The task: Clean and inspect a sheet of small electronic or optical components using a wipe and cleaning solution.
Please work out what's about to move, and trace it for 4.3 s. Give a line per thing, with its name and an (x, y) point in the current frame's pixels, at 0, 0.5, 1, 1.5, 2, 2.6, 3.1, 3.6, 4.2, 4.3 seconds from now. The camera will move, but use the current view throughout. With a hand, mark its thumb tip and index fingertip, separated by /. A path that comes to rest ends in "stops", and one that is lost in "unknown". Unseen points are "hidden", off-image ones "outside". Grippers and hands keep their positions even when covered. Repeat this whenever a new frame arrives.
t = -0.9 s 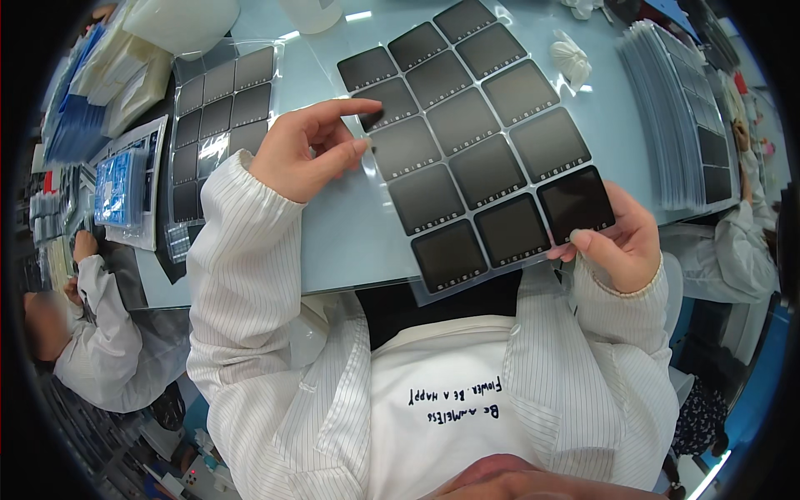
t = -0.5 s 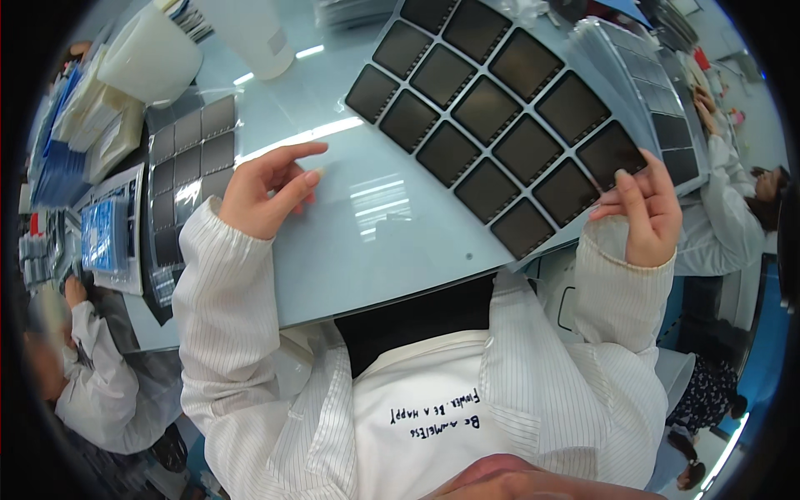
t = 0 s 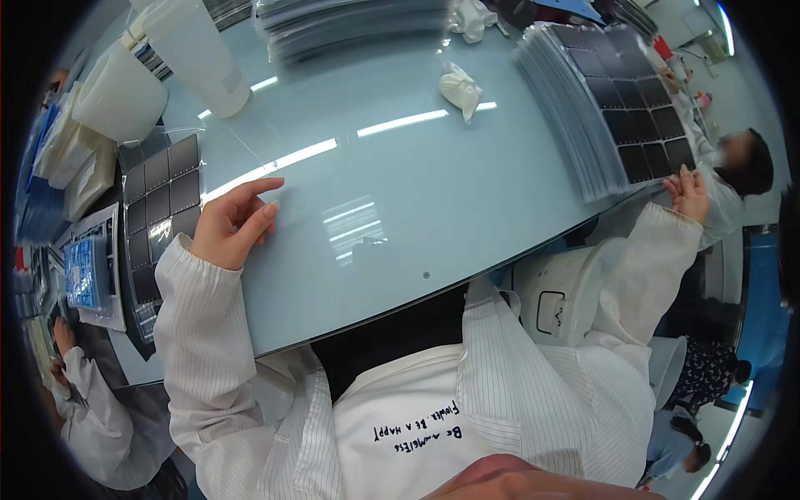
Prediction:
clear sheet of dark rectangular panels: (621, 95) (614, 94) (609, 94) (600, 93) stops
clear sheet of dark rectangular panels: hidden hidden hidden outside outside (380, 245) (357, 230) (346, 240) stops
left hand: (273, 208)/(280, 187) (276, 205)/(284, 185) (280, 204)/(287, 187) (286, 207)/(293, 190) (287, 200)/(295, 187) (236, 164)/(300, 184) (250, 195)/(258, 175) (220, 182)/(229, 161) (210, 183)/(221, 155) (210, 183)/(221, 155)
right hand: (681, 166)/(684, 167) (670, 153)/(674, 154) (526, 14)/outside outside outside (424, 159)/(410, 146) (428, 105)/(425, 77) (426, 165)/(435, 175) (429, 167)/(444, 174) (429, 168)/(444, 175)

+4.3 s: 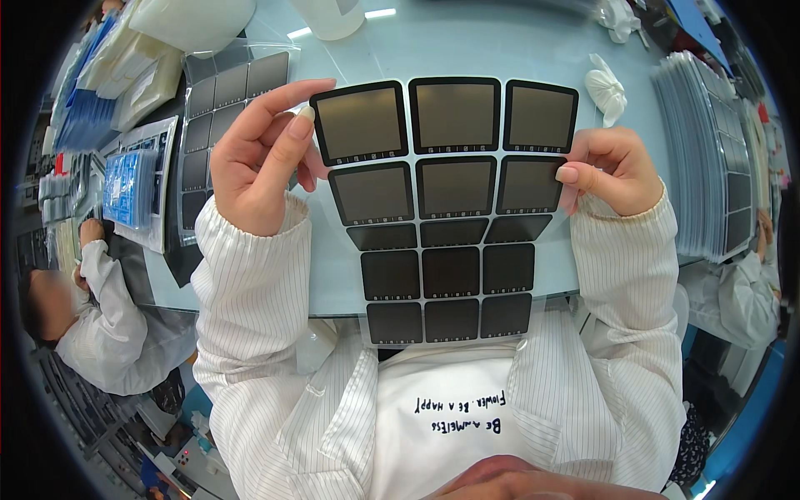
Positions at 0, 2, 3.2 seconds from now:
clear sheet of dark rectangular panels: (452, 225) (461, 217) (473, 206)
left hand: (301, 117)/(320, 85) (291, 121)/(320, 93) (360, 191)/(355, 196)
right hand: (564, 172)/(575, 183) (578, 137)/(566, 153) (608, 119)/(589, 116)

